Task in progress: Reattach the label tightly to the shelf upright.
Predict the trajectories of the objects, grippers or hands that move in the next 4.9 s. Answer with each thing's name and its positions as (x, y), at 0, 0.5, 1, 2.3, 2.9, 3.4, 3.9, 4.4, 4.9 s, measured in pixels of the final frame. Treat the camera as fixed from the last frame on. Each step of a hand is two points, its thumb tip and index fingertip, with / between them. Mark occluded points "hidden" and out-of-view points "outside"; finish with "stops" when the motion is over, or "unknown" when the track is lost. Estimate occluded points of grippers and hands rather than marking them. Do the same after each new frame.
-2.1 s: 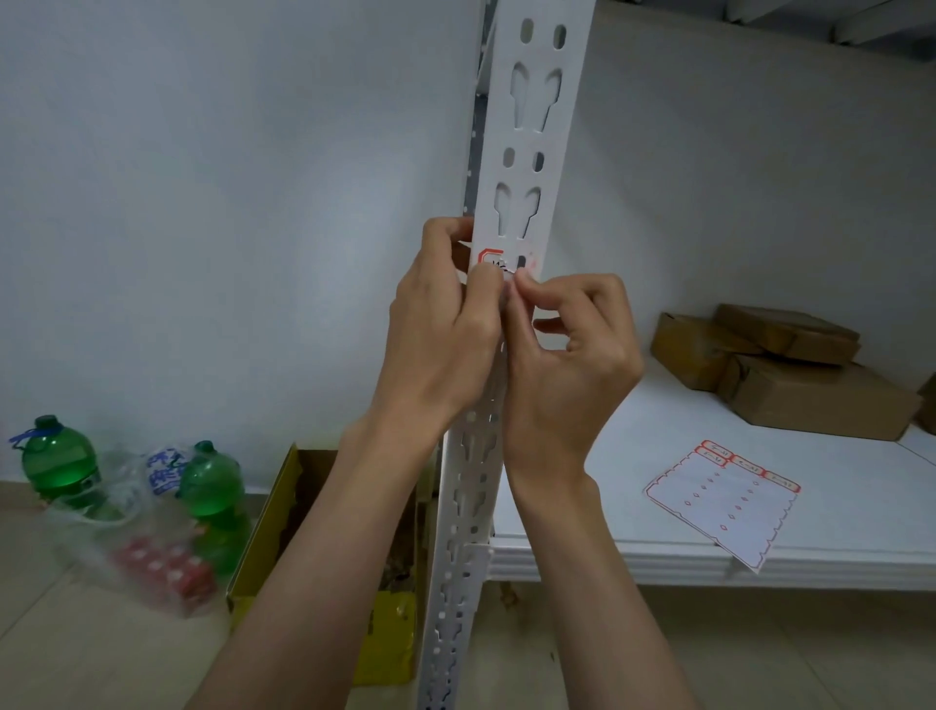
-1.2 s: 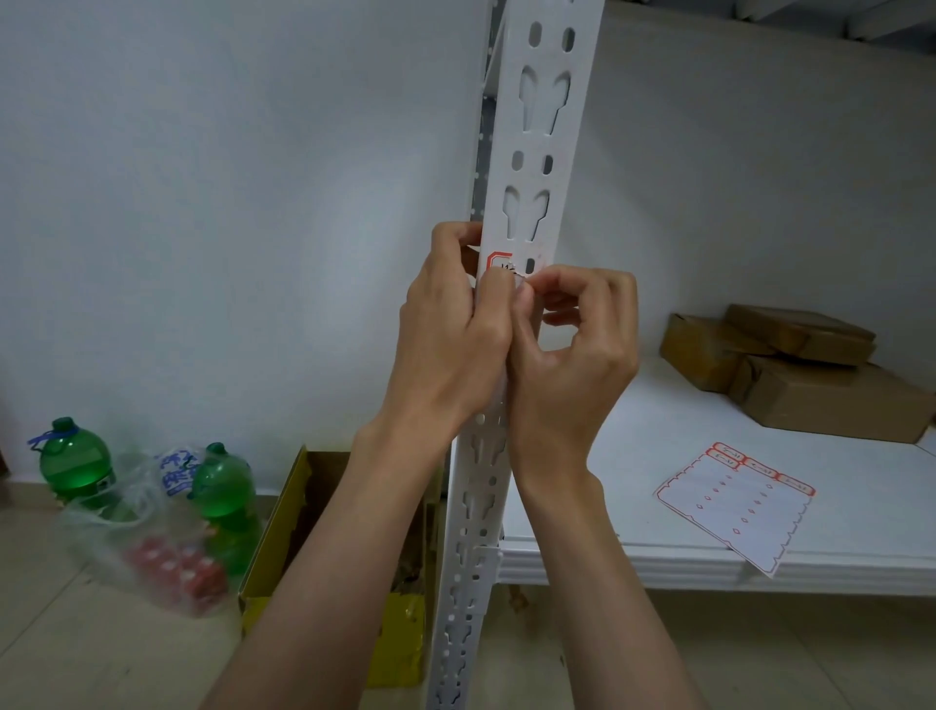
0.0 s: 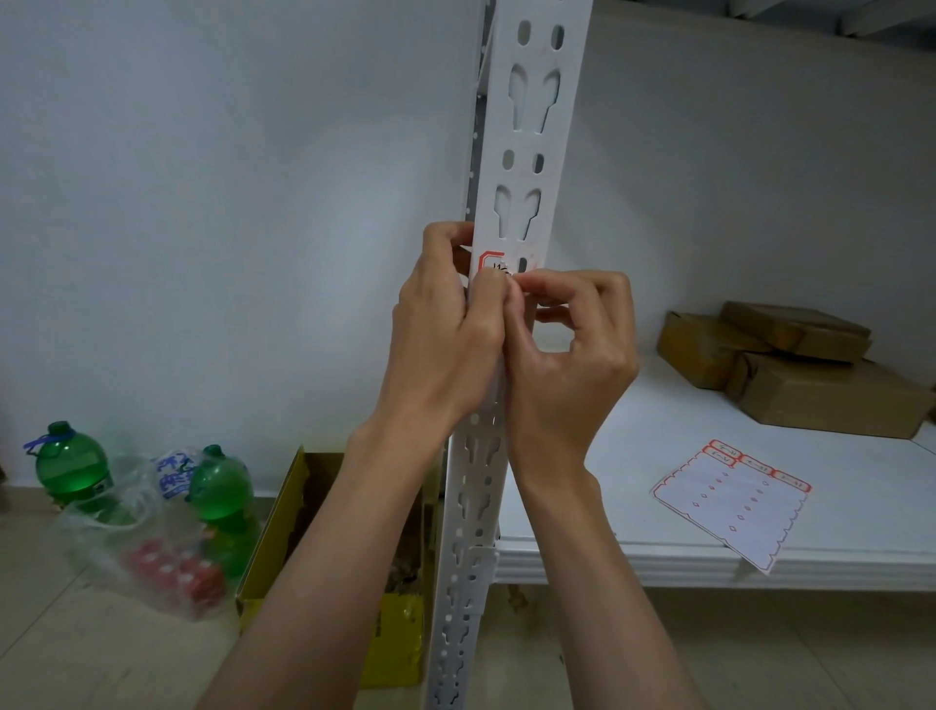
left hand: (498, 255)/(490, 230) (494, 257)/(488, 233) (501, 257)/(469, 202) (512, 259)/(503, 239) (512, 248)/(511, 240) (508, 250)/(509, 244) (490, 239)/(521, 267) (489, 237)/(511, 273) (490, 239)/(520, 270)
right hand: (515, 281)/(528, 281) (525, 282)/(540, 292) (581, 331)/(572, 315) (540, 263)/(490, 256) (539, 265)/(479, 268) (540, 264)/(479, 271) (545, 281)/(551, 264) (506, 272)/(518, 267) (506, 293)/(513, 288)

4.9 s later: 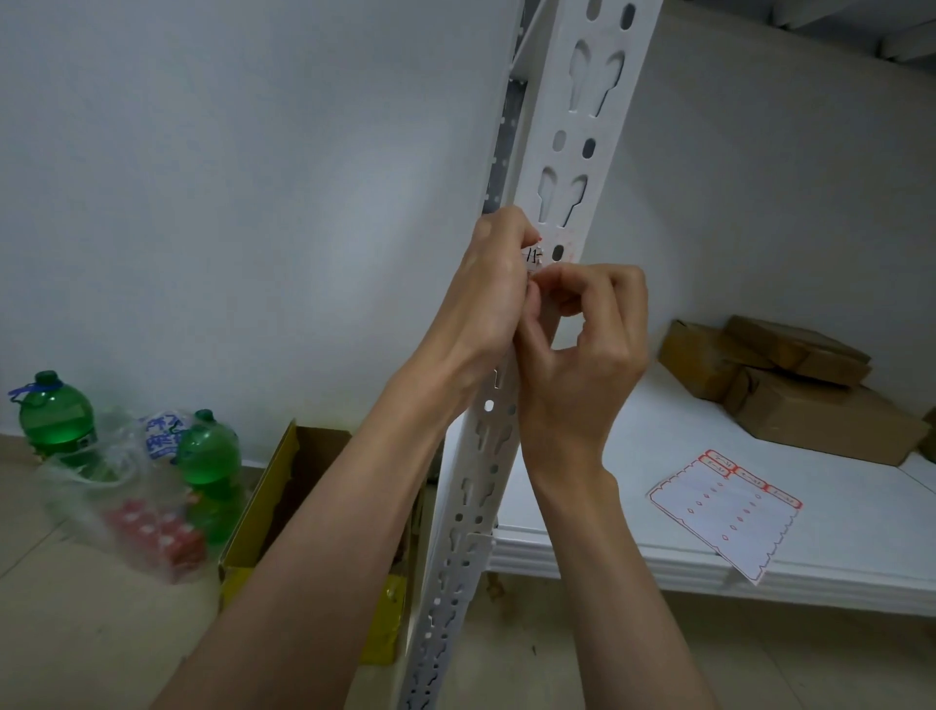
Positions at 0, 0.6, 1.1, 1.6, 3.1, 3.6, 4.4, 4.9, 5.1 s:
left hand: (531, 222)/(552, 258) (512, 219)/(542, 236) (552, 248)/(539, 223) (560, 246)/(538, 220) (563, 244)/(537, 220) (558, 244)/(536, 228) (494, 208)/(522, 226) stops
right hand: (538, 280)/(544, 276) (601, 336)/(609, 337) (579, 437)/(575, 434) (564, 469)/(567, 467) (578, 475)/(571, 467) (594, 421)/(589, 416) (559, 265)/(570, 249) (532, 266)/(544, 267) (537, 264)/(548, 266)

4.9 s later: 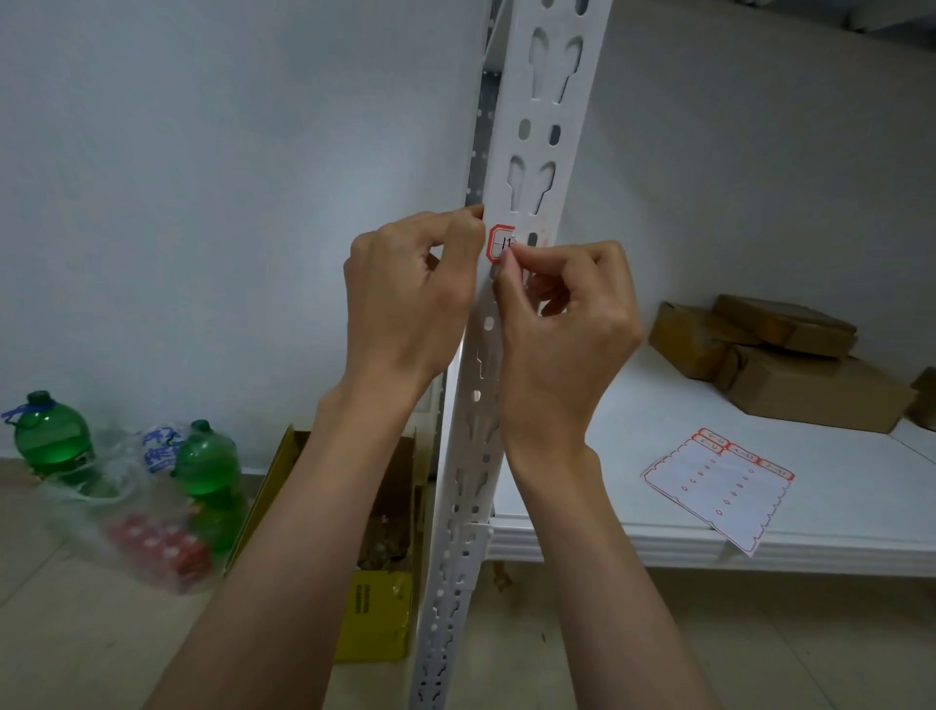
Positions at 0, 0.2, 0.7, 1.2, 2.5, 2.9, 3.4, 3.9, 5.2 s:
left hand: (463, 198)/(499, 214) (463, 202)/(500, 215) (463, 198)/(502, 212) (467, 203)/(502, 227) (471, 206)/(497, 213) (468, 211)/(499, 247) (465, 210)/(495, 220) (473, 209)/(495, 225) (510, 215)/(524, 236)
right hand: (508, 255)/(520, 255) (512, 253)/(523, 254) (530, 257)/(543, 251) (519, 238)/(528, 240) (514, 249)/(519, 261) (515, 250)/(512, 254) (507, 247)/(520, 248) (514, 246)/(519, 246) (541, 254)/(536, 249)

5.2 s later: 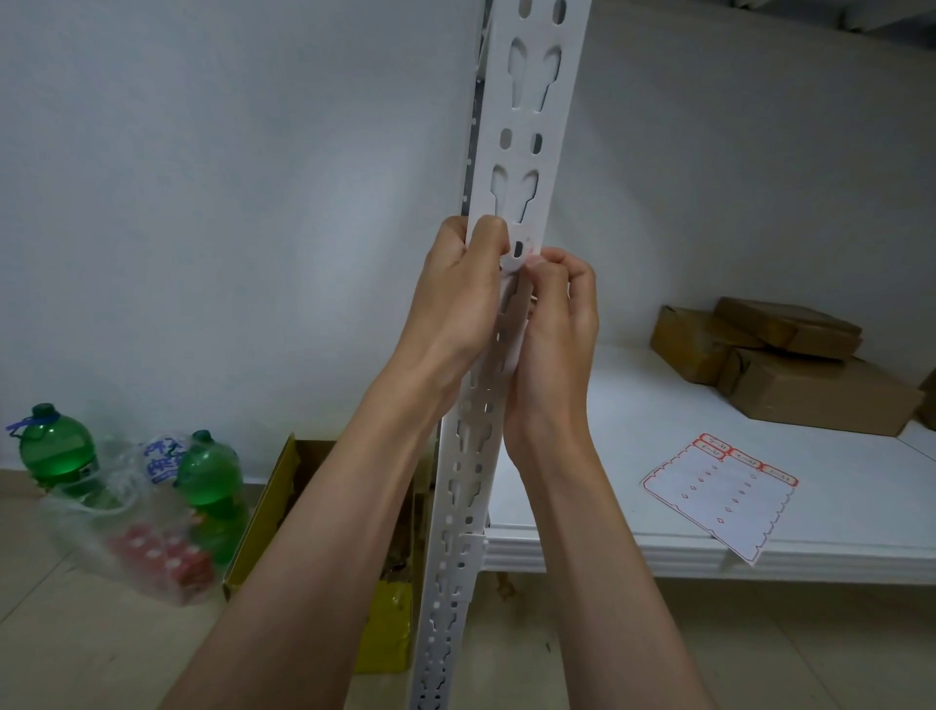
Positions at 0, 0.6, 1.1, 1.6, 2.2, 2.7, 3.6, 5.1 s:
left hand: (495, 224)/(509, 245) (495, 229)/(502, 257) (491, 228)/(501, 254) (480, 243)/(509, 255) (507, 226)/(493, 242) (500, 225)/(495, 249) (498, 220)/(493, 251) (461, 191)/(452, 181)
right hand: (528, 262)/(524, 257) (512, 242)/(500, 275) (521, 253)/(504, 283) (500, 264)/(487, 270) (503, 241)/(474, 266) (520, 254)/(482, 271) (517, 254)/(482, 272) (495, 242)/(507, 241)

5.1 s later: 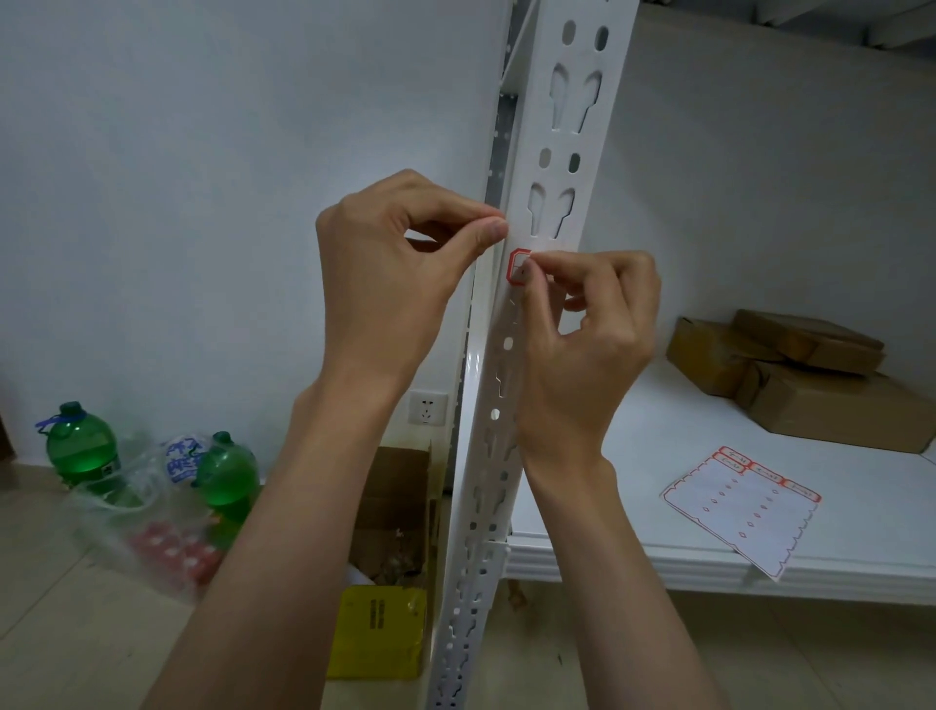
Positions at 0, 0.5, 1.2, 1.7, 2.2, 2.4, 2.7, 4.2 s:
left hand: (502, 209)/(492, 199) (521, 217)/(511, 207) (510, 219)/(505, 210) (517, 237)/(523, 244) (583, 271)/(573, 260) (569, 251)/(555, 243) (535, 231)/(521, 231) (581, 247)/(573, 240)
right hand: (531, 257)/(541, 256) (535, 265)/(545, 261) (519, 263)/(531, 270) (595, 255)/(602, 270) (558, 424)/(570, 441) (580, 466)/(585, 461) (613, 472)/(584, 464) (603, 460)/(588, 458)

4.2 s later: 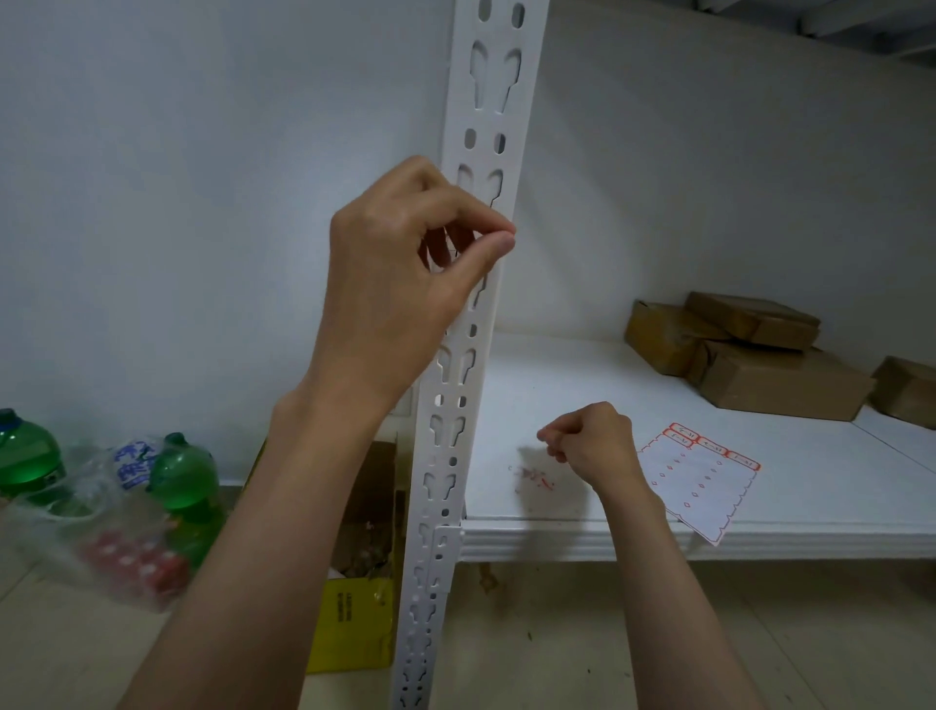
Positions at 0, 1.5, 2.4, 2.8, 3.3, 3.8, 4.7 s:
small white label with red border: hidden (468, 250) (454, 248) (453, 245) (450, 242) stops
left hand: (507, 227)/(500, 221) (457, 225)/(478, 243) (439, 220)/(452, 183) (457, 228)/(438, 173) (481, 215)/(442, 172) (474, 205)/(444, 167) (490, 198)/(456, 184)
right hand: (556, 442)/(542, 440) (491, 233)/(459, 228) (481, 215)/(455, 215) (483, 212)/(454, 216) (484, 207)/(461, 210) (482, 209)/(460, 213) (490, 216)/(459, 224)

